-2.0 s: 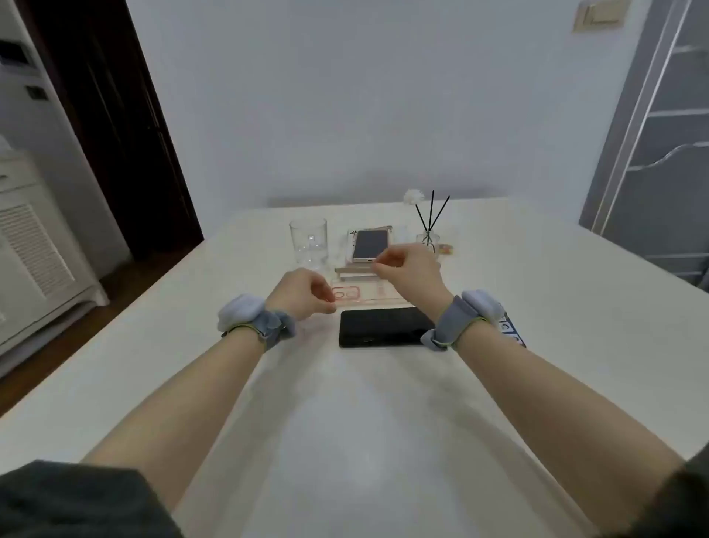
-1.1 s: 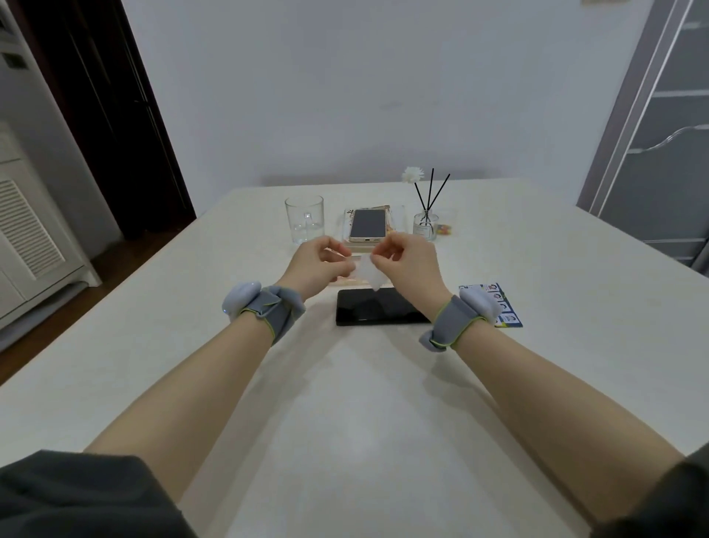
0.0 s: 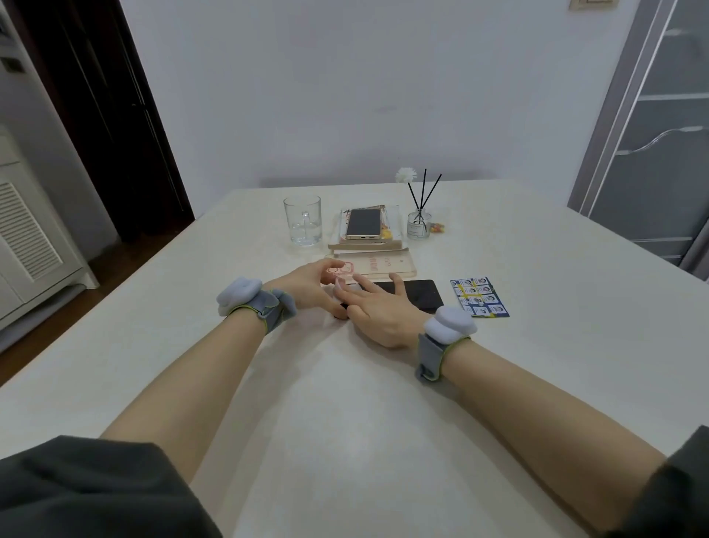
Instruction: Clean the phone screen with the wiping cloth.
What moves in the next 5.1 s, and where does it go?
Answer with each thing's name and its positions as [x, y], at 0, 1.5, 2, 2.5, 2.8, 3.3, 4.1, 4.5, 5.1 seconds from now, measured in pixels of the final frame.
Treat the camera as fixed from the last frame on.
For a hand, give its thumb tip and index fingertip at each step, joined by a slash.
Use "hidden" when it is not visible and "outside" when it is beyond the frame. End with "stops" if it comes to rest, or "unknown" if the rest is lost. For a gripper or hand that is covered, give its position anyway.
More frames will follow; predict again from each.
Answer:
small white wipe: [340, 285] [379, 299] [418, 289] [336, 290] [383, 299] [352, 296] [306, 269] [304, 276] [299, 286]
left hand: [345, 314]/[346, 266] [345, 314]/[343, 274] [344, 315]/[343, 276] [342, 313]/[347, 263] [346, 317]/[345, 268] [344, 316]/[340, 269] [301, 251]/[301, 259] [276, 295]/[275, 294] [291, 299]/[291, 303]
right hand: [350, 300]/[332, 283] [384, 309]/[386, 289] [419, 294]/[426, 282] [347, 304]/[333, 286] [389, 309]/[384, 290] [357, 324]/[351, 299] [317, 281]/[313, 253] [305, 271]/[291, 267] [337, 291]/[327, 286]

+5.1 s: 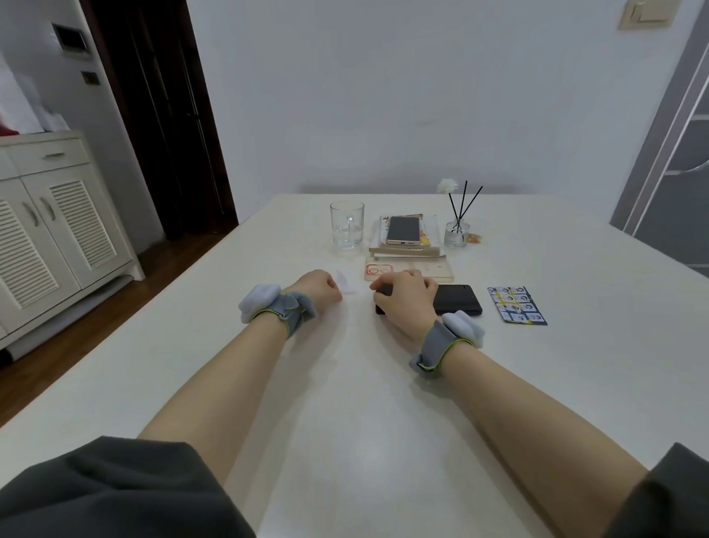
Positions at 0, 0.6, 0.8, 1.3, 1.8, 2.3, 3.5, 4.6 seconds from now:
small white wipe: hidden [387, 291] [387, 321] [383, 315] [400, 291] [418, 266] hidden [443, 292]
left hand: [336, 294]/[335, 298] [379, 279]/[376, 270] [350, 278]/[356, 272] [337, 281]/[337, 286] [344, 284]/[343, 285] [359, 274]/[365, 267] [391, 312]/[377, 268] [389, 312]/[377, 263]
right hand: [380, 290]/[370, 285] [394, 282]/[391, 278] [407, 272]/[403, 270] [385, 301]/[384, 304] [390, 302]/[383, 306] [423, 241]/[417, 239] [406, 291]/[402, 278] [443, 306]/[441, 284]

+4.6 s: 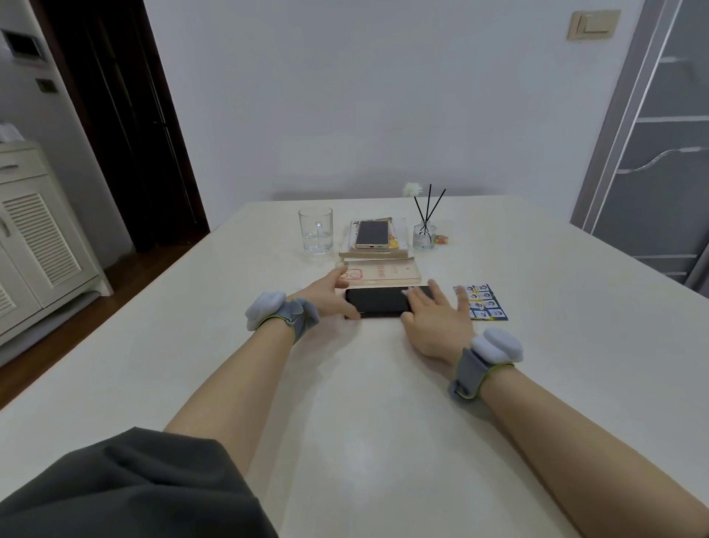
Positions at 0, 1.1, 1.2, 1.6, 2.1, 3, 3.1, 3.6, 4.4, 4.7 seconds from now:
small white wipe: [408, 293] hidden hidden hidden hidden hidden hidden [421, 295] [358, 302] [351, 302]
left hand: [358, 315]/[345, 268] [369, 316]/[347, 279] [369, 317]/[347, 279] [370, 316]/[344, 277] [366, 319]/[343, 267] [361, 276]/[337, 266] [344, 263]/[338, 269] [335, 258]/[338, 265] [307, 261]/[313, 262] [336, 300]/[336, 296]
right hand: [409, 307]/[407, 286] [426, 301]/[434, 285] [408, 299]/[414, 283] [417, 296]/[427, 283] [359, 300]/[344, 287] [384, 298]/[395, 285] [353, 303]/[361, 286] [415, 310]/[423, 289] [322, 309]/[326, 300] [373, 295]/[364, 291]

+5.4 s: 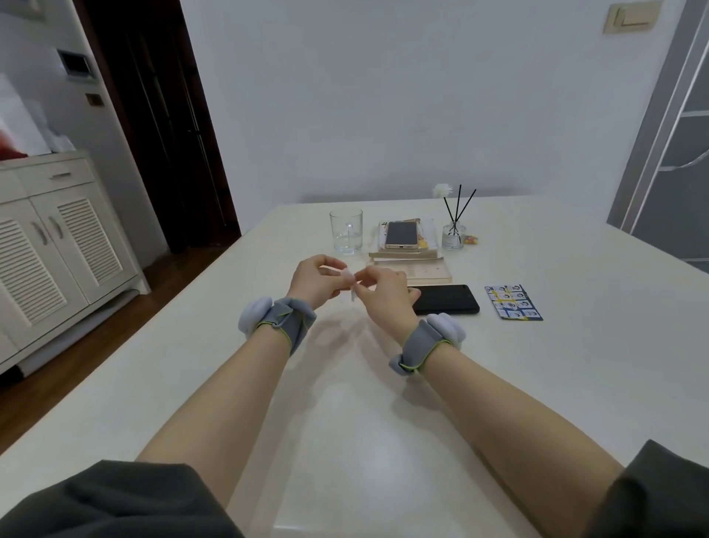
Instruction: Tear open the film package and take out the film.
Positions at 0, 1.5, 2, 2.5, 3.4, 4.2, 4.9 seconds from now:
small white wipe: [351, 284] [329, 301] [341, 307] [340, 311] [339, 314] [346, 303] [346, 303]
left hand: [353, 278]/[346, 269] [340, 283]/[332, 284] [337, 298]/[330, 285] [342, 305]/[338, 297] [337, 304]/[329, 289] [336, 312]/[339, 311] [331, 283]/[349, 286]
right hand: [353, 274]/[350, 278] [332, 299]/[337, 299] [343, 306]/[351, 297] [347, 309]/[348, 287] [353, 307]/[344, 299] [374, 286]/[363, 286] [356, 293]/[341, 298]

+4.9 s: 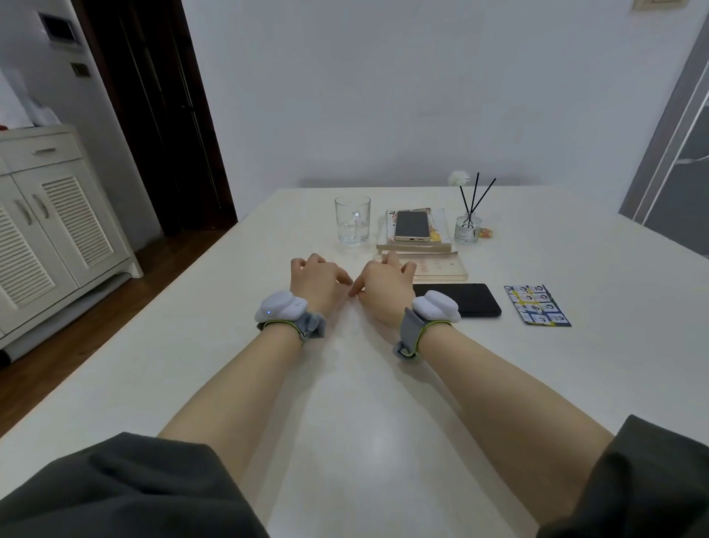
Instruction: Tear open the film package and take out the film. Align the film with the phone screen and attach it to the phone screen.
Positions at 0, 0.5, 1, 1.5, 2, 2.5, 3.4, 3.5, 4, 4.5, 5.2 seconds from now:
clear screen protector film: hidden hidden hidden [435, 267] [438, 265] [444, 228] [437, 293] stops
left hand: [336, 278]/[356, 281] [331, 277]/[353, 278] [350, 276]/[353, 278] [405, 263]/[405, 260] [401, 264]/[404, 264] [399, 225]/[398, 202] [392, 277]/[369, 255] [393, 279]/[372, 256] [392, 282]/[372, 258] [392, 283]/[375, 260] [395, 277]/[376, 255]
right hand: [364, 289]/[346, 294] [375, 280]/[359, 288] [403, 270]/[387, 272] [494, 272]/[483, 268] [494, 272]/[471, 265] [497, 229]/[494, 222] [490, 284]/[491, 279] [491, 284]/[492, 279] [491, 289]/[490, 282] [490, 287]/[488, 281] [493, 282]/[493, 278]

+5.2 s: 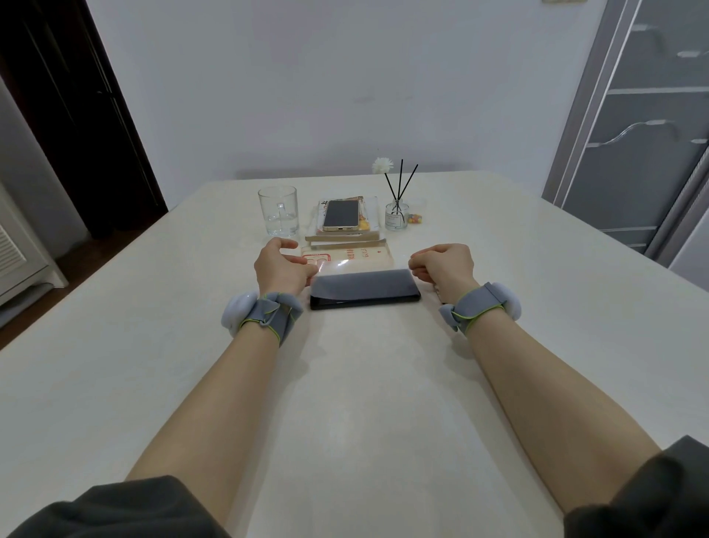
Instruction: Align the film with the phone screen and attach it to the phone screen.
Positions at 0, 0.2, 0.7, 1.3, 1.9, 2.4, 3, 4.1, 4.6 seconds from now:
left hand: [318, 269]/[299, 248] [318, 267]/[299, 248] [315, 273]/[302, 250] [317, 276]/[306, 255] [316, 275]/[309, 257] [317, 277]/[311, 259] [317, 278]/[311, 261] [321, 276]/[306, 258] [322, 277]/[304, 255]

